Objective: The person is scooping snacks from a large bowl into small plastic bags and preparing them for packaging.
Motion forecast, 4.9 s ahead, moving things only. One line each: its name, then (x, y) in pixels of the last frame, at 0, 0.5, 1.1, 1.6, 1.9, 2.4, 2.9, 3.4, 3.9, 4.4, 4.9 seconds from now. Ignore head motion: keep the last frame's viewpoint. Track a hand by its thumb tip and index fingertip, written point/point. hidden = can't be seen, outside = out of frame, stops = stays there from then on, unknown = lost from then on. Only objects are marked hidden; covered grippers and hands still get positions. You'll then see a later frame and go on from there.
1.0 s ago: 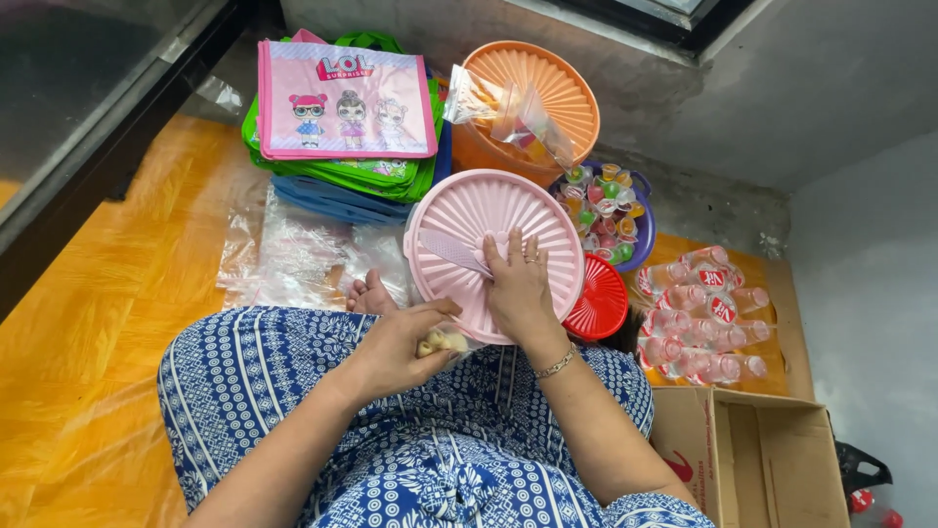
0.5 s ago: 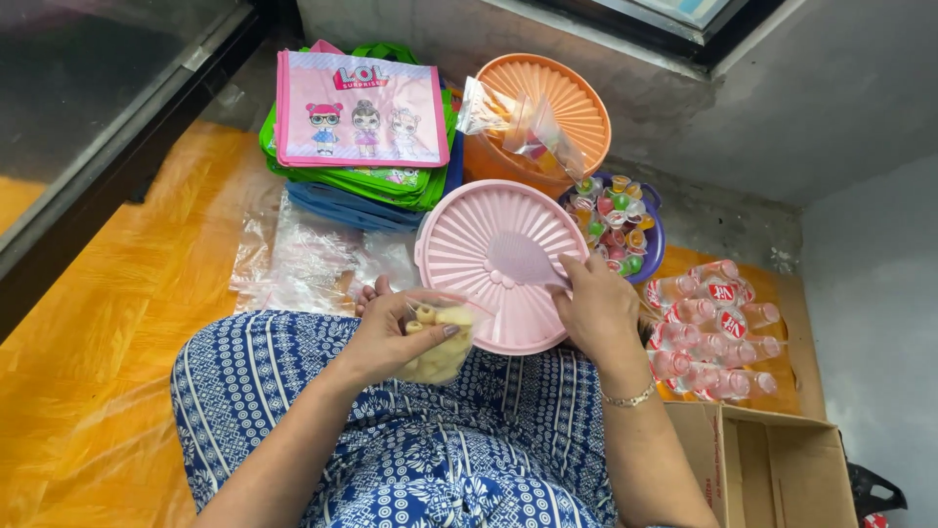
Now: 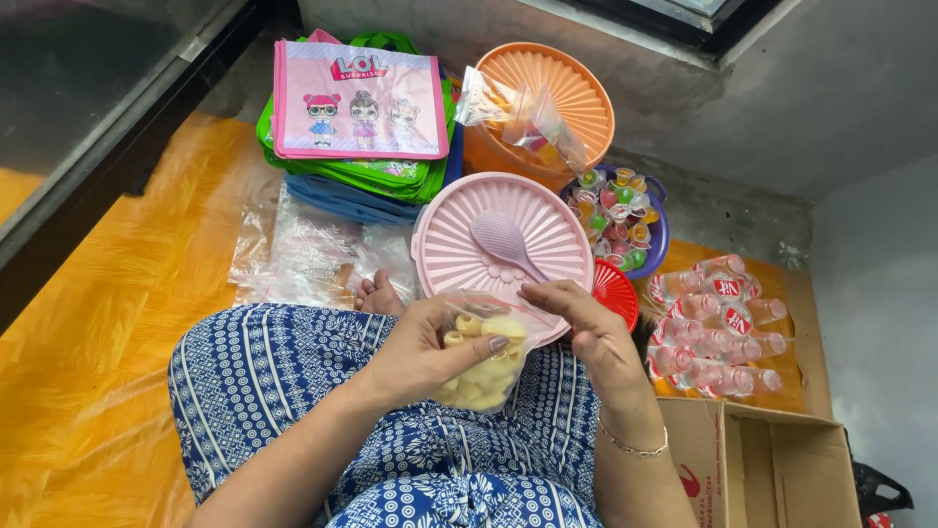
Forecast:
small clear zip bag of yellow snacks: (481, 356) (503, 382) (523, 424) (511, 440) (506, 441) (497, 423) (503, 427) (504, 421) (506, 422) (515, 410) (517, 421)
left hand: (503, 341)/(510, 315) (507, 367)/(516, 358) (524, 404)/(531, 392) (516, 410)/(521, 399) (509, 411)/(502, 413) (496, 405)/(504, 406) (508, 417)/(516, 412) (526, 419)/(517, 407) (519, 399)/(505, 403) (526, 434)/(506, 407) (526, 446)/(507, 414)
right hand: (590, 338)/(525, 287) (549, 368)/(535, 361) (578, 397)/(567, 390) (554, 401)/(553, 404) (521, 412)/(523, 416) (519, 423)/(520, 401) (527, 421)/(531, 419) (530, 414)/(536, 418) (524, 404)/(525, 408) (529, 416)/(525, 387) (535, 402)/(536, 413)

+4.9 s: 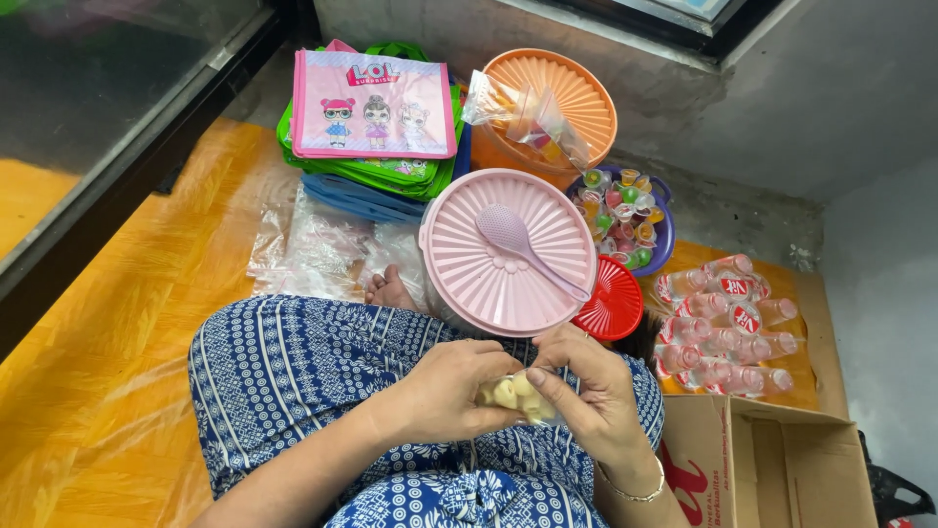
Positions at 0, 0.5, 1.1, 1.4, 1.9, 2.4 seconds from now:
small clear zip bag of yellow snacks: (517, 395) (524, 393) (519, 392) (504, 379) (494, 381) (482, 360)
left hand: (527, 422)/(510, 392) (528, 421)/(512, 399) (524, 371)/(533, 371) (510, 346)/(511, 354) (497, 341)/(501, 353) (458, 299)/(462, 314)
right hand: (534, 372)/(535, 384) (530, 378)/(536, 361) (531, 381)/(532, 384) (530, 382)/(535, 388) (532, 405)/(535, 416) (511, 438)/(526, 344)

